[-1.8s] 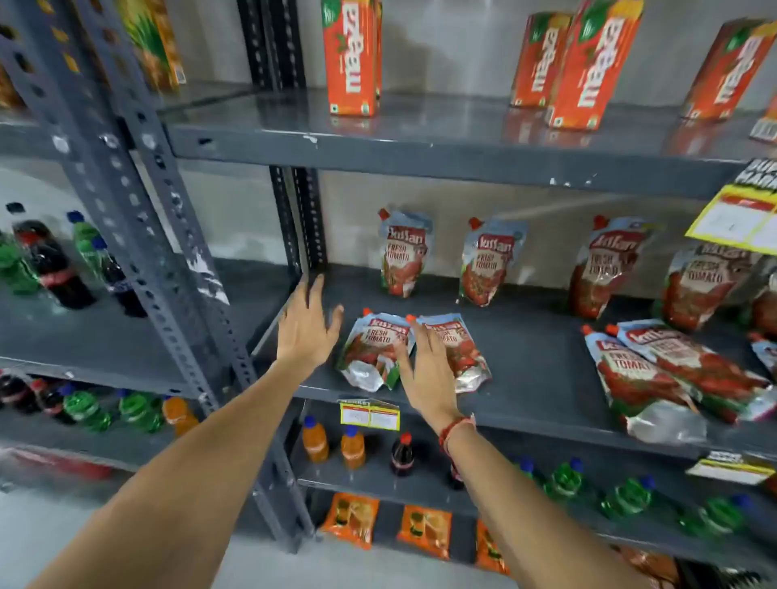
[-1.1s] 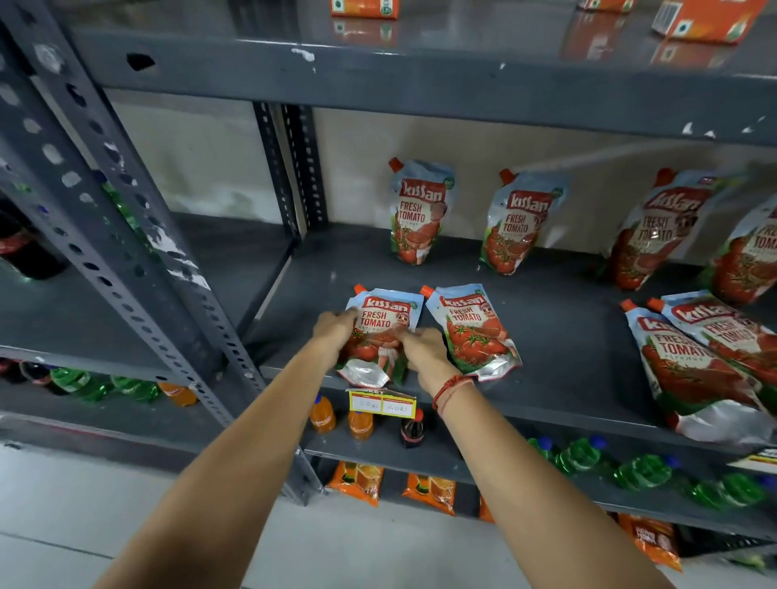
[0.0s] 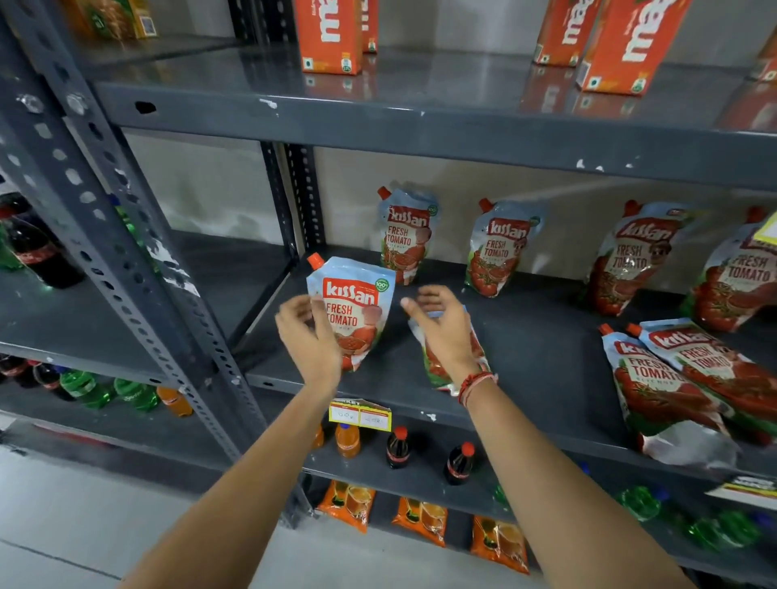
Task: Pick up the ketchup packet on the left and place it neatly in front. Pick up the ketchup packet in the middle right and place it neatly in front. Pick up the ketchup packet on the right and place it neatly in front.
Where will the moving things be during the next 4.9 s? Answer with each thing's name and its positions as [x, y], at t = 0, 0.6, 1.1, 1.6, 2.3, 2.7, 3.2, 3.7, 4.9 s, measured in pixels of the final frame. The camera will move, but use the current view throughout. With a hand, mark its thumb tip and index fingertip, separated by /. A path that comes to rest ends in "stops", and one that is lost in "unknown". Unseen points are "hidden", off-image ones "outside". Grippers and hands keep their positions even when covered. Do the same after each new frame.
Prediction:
small Kissan ketchup pouch: [454, 352] [447, 349] [459, 313] stops
large Kissan ketchup pouch: [660, 397] [660, 397] [660, 397] [660, 397] [625, 392] [583, 394] [604, 381] [609, 323] [578, 322]
left hand: [319, 297]/[315, 300] [423, 324]/[429, 338] [423, 300]/[427, 297] [542, 349]/[535, 325] [610, 383]/[606, 386] [581, 348]/[567, 367] [599, 303]/[603, 323] [617, 279]/[626, 284] [721, 350]/[701, 356]
right hand: [404, 299]/[418, 292] [448, 356]/[453, 363] [453, 341]/[477, 321] [597, 321]/[612, 316] [667, 381]/[663, 405] [623, 371]/[626, 381] [672, 326]/[659, 335] [693, 284]/[686, 294] [762, 378]/[765, 381]

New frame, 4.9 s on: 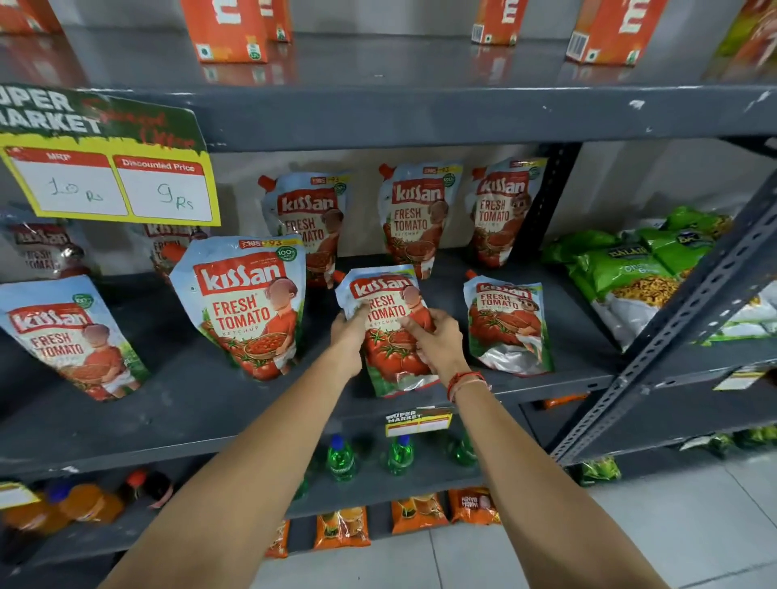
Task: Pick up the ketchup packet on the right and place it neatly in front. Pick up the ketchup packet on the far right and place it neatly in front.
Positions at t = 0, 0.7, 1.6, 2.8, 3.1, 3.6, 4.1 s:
large Kissan ketchup pouch: [388, 329] [392, 299] [380, 291] stops
large Kissan ketchup pouch: [506, 323] [506, 323] [503, 322] [545, 279] [553, 281] [558, 288] [571, 292]
left hand: [369, 302]/[369, 310] [358, 257]/[361, 260] [487, 316]/[464, 313] [536, 238]/[539, 247] [541, 255]/[541, 269] [545, 344]/[521, 321] [552, 356]/[528, 328]
right hand: [400, 318]/[410, 320] [420, 257]/[430, 252] [509, 326]/[522, 332] [584, 237]/[579, 238] [598, 227]/[590, 234] [559, 310]/[559, 302] [573, 322]/[570, 320]

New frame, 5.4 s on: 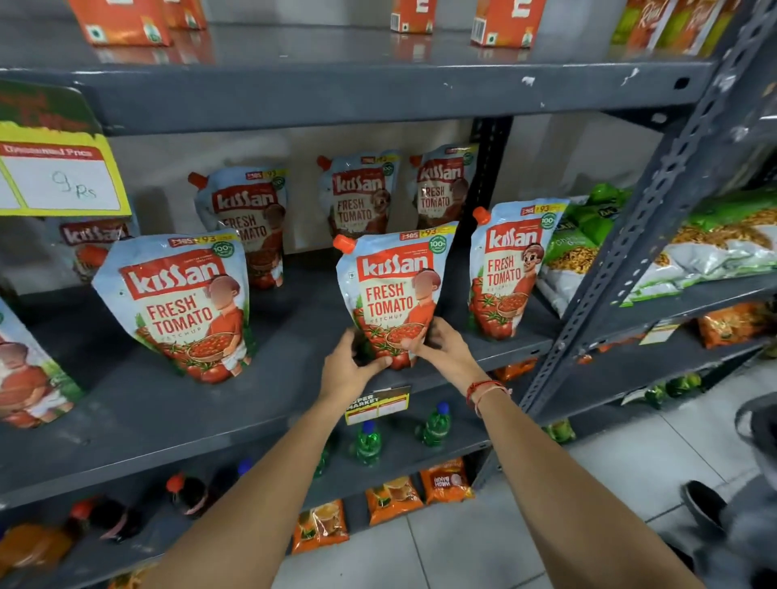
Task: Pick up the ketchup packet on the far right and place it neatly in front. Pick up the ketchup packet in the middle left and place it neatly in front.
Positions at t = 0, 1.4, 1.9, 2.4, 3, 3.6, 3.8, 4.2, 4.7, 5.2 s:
small Kissan ketchup pouch: [27, 374] [27, 374] [27, 374] [27, 374] [27, 374] [40, 356] [71, 369] [71, 379] [79, 377] [65, 380]
large Kissan ketchup pouch: [182, 306] [201, 304] [260, 318] [264, 324] stops
left hand: [392, 358]/[366, 329] [208, 369]/[187, 338] [254, 383]/[235, 350] [262, 386]/[244, 354] [104, 397]/[102, 384] [17, 416]/[13, 392] [42, 432]/[44, 403] [46, 447]/[54, 415] [53, 446]/[59, 417] outside
right hand: [401, 339]/[408, 324] [205, 350]/[257, 313] [271, 364]/[291, 345] [275, 368]/[296, 348] [234, 401]/[260, 389] [34, 401]/[73, 373] [68, 412]/[89, 398] [73, 422]/[97, 409] [84, 419]/[111, 407] outside/[30, 430]

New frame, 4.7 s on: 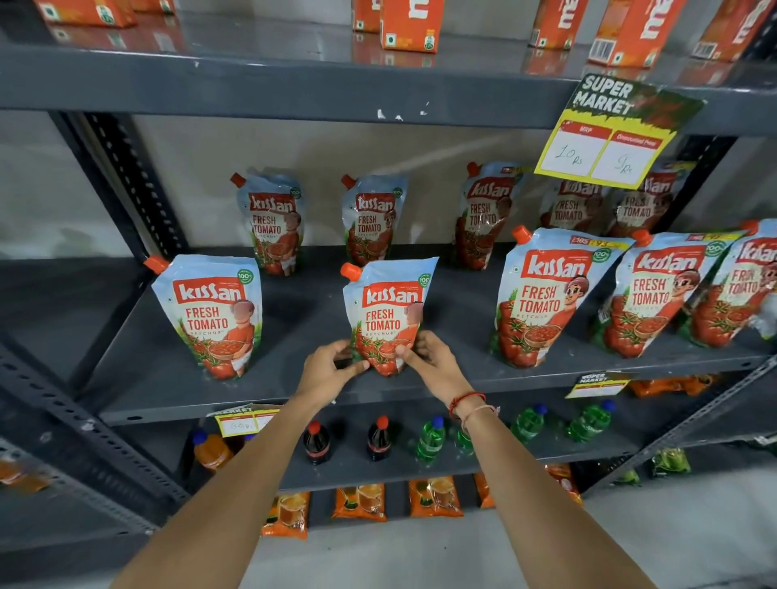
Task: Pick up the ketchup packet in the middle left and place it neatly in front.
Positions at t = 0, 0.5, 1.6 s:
small Kissan ketchup pouch: [212, 316] [212, 316] [252, 319]
left hand: [370, 363]/[361, 343] [249, 353]/[249, 348] [243, 373]/[222, 347]
right hand: [395, 346]/[401, 342] [380, 346]/[392, 344] [267, 361]/[277, 348]

